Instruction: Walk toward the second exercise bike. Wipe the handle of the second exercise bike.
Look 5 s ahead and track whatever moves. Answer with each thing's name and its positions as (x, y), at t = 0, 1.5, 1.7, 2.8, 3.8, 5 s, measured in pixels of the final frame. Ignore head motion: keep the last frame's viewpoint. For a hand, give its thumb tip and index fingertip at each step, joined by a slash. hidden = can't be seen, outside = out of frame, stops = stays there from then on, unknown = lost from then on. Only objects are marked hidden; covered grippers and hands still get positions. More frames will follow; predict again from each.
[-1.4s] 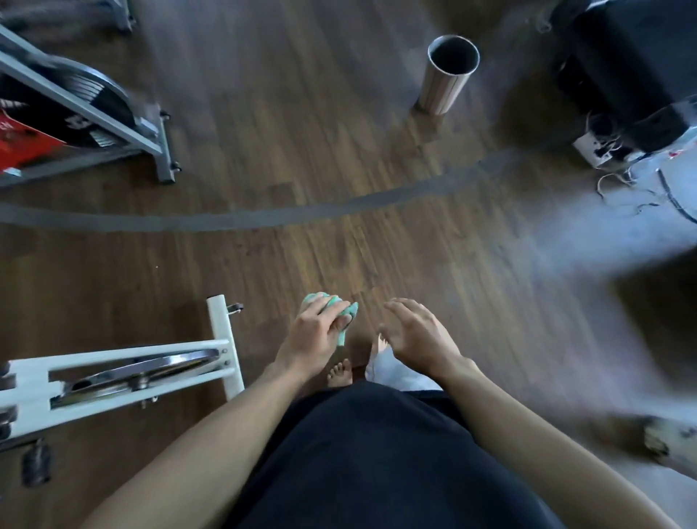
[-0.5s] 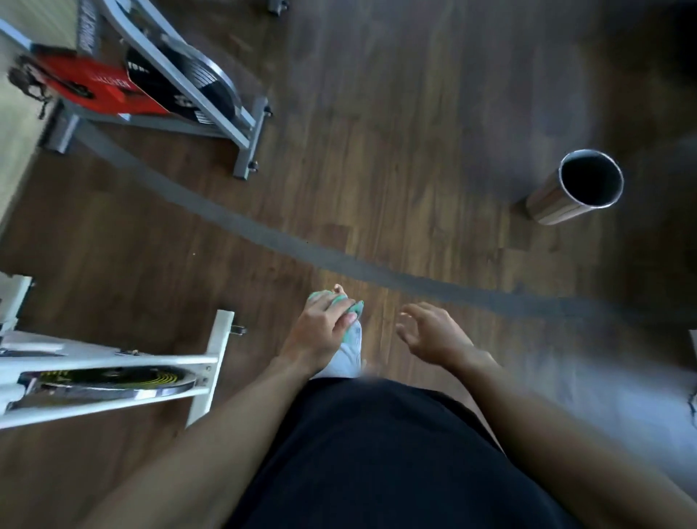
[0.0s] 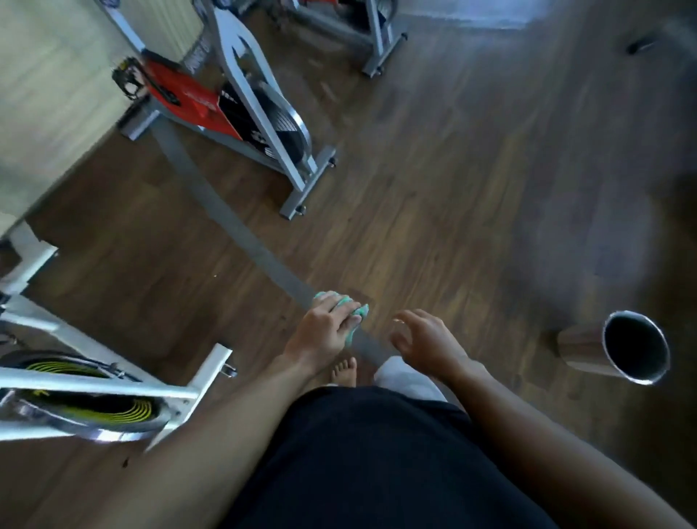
green cleaning cloth: (345, 312) (112, 206) (60, 212) outside outside outside
left hand: (355, 313)/(352, 307) (103, 192)/(103, 197) (49, 201)/(49, 208) outside outside outside
right hand: (392, 334)/(393, 318) (131, 175)/(130, 178) (71, 187)/(73, 193) outside outside outside

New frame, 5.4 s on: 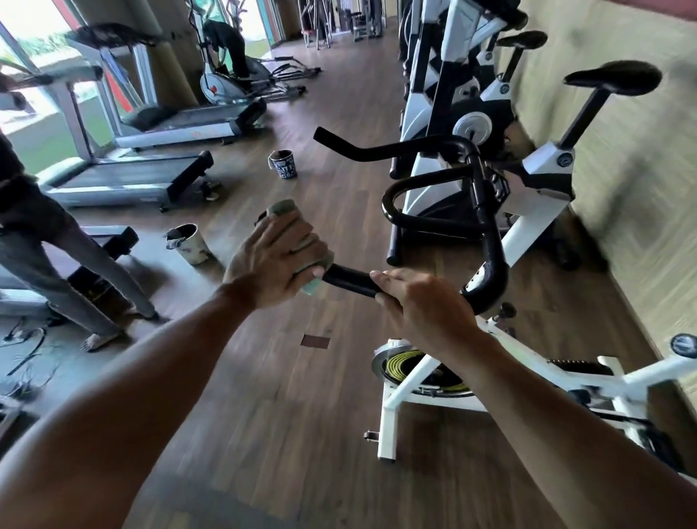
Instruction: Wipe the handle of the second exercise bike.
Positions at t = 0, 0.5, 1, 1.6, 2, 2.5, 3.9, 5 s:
green cleaning cloth: (298, 244) (309, 247) (294, 248) (302, 254) (287, 243) (289, 248) (308, 262) (372, 280)
left hand: (318, 261)/(317, 246) (332, 272)/(332, 245) (326, 270)/(320, 234) (324, 270)/(315, 240) (312, 267)/(300, 230) (315, 270)/(307, 238) (335, 278)/(336, 250) (414, 292)/(408, 275)
right hand: (378, 291)/(373, 272) (378, 297)/(371, 271) (365, 301)/(364, 275) (361, 299)/(360, 279) (359, 294)/(346, 288) (361, 293)/(359, 276) (362, 297)/(367, 273) (460, 313)/(461, 273)

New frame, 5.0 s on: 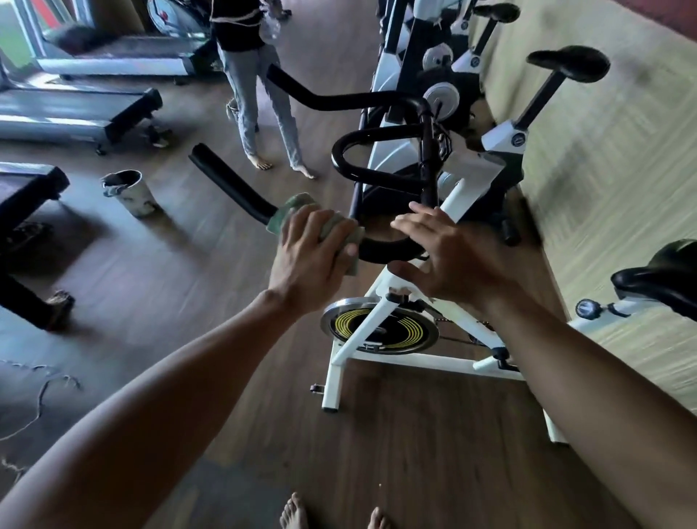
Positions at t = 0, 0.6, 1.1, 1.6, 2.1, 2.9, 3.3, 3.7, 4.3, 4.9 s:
green cleaning cloth: (310, 224) (345, 233) (352, 233) (345, 237) (334, 244) (329, 257) (285, 244) (288, 236) (281, 232) (314, 251)
left hand: (350, 236)/(347, 222) (387, 250)/(383, 230) (398, 248)/(394, 230) (385, 251)/(377, 227) (371, 253)/(360, 219) (373, 253)/(362, 238) (324, 239)/(304, 216) (330, 231)/(309, 213) (317, 225)/(296, 206) (354, 247)/(338, 221)
right hand: (391, 259)/(397, 223) (397, 256)/(409, 214) (409, 255)/(411, 212) (409, 259)/(399, 230) (397, 259)/(394, 232) (391, 254)/(386, 243) (387, 256)/(383, 245) (386, 257)/(382, 248) (387, 258)/(383, 247) (387, 257)/(386, 243)

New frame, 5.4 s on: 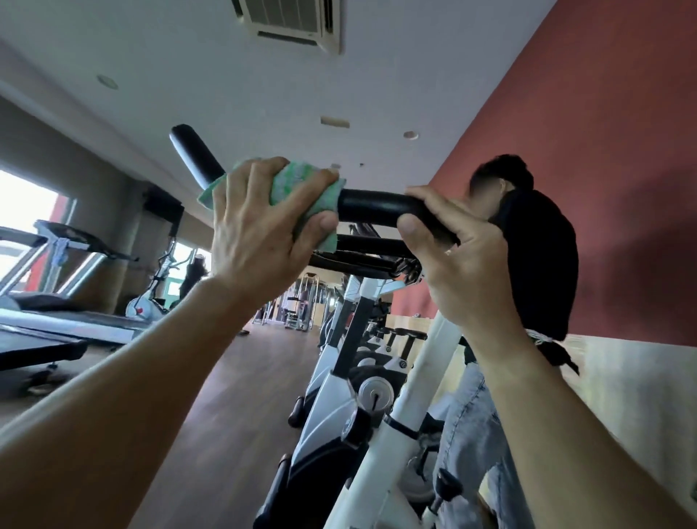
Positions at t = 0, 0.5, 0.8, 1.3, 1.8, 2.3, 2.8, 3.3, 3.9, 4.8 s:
green cleaning cloth: (283, 196) (301, 198) (279, 190) (345, 204) (355, 182) (341, 178) (368, 180) (399, 190) (409, 185) (390, 186)
left hand: (328, 204)/(319, 171) (346, 196)/(334, 198) (322, 180)/(318, 196) (414, 190)/(389, 213) (309, 149)/(308, 176) (277, 180)/(286, 194) (290, 185)/(295, 192) (295, 186)/(296, 193) (315, 174)/(308, 197) (310, 189)/(325, 171)
right hand: (401, 215)/(403, 190) (404, 223)/(408, 202) (401, 221)/(400, 208) (424, 211)/(416, 206) (426, 170)/(419, 183) (321, 172)/(325, 201) (342, 174)/(344, 197) (389, 176)/(382, 207) (401, 187)/(382, 205) (388, 186)/(392, 177)

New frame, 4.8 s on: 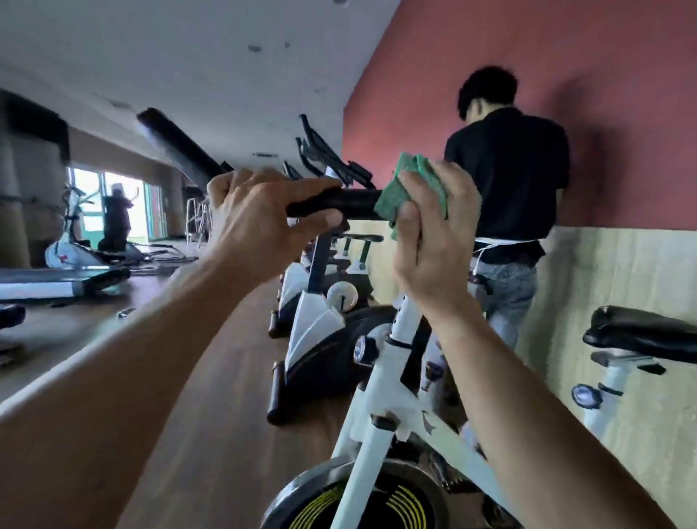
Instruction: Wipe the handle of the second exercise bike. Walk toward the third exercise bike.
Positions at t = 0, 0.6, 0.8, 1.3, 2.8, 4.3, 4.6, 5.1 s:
green cleaning cloth: (412, 191) (421, 192) (417, 197) (451, 197) (393, 188) (392, 166) (405, 210) (543, 488)
left hand: (342, 204)/(341, 171) (337, 210)/(348, 182) (340, 214)/(355, 201) (339, 212)/(347, 190) (334, 207)/(328, 179) (323, 203)/(322, 178) (328, 242)/(329, 209) (466, 513)/(444, 430)
right hand: (412, 193)/(405, 170) (412, 203)/(414, 166) (403, 200)/(405, 162) (439, 203)/(435, 168) (380, 205)/(373, 178) (373, 168)/(371, 170) (402, 219)/(394, 203) outside/(525, 449)

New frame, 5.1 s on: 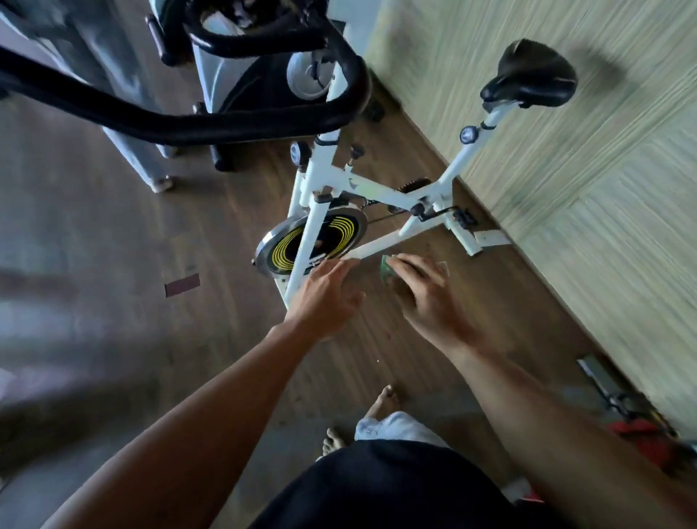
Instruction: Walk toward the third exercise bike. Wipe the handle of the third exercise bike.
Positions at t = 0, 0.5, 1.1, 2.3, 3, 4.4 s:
green cleaning cloth: (396, 269) (493, 317) (584, 349) outside outside outside
left hand: (363, 294)/(357, 258) (462, 318)/(459, 293) (542, 322)/(553, 314) (579, 478)/(603, 510) outside outside
right hand: (400, 288)/(391, 259) (490, 318)/(485, 312) (580, 342)/(577, 342) (582, 517)/outside outside outside

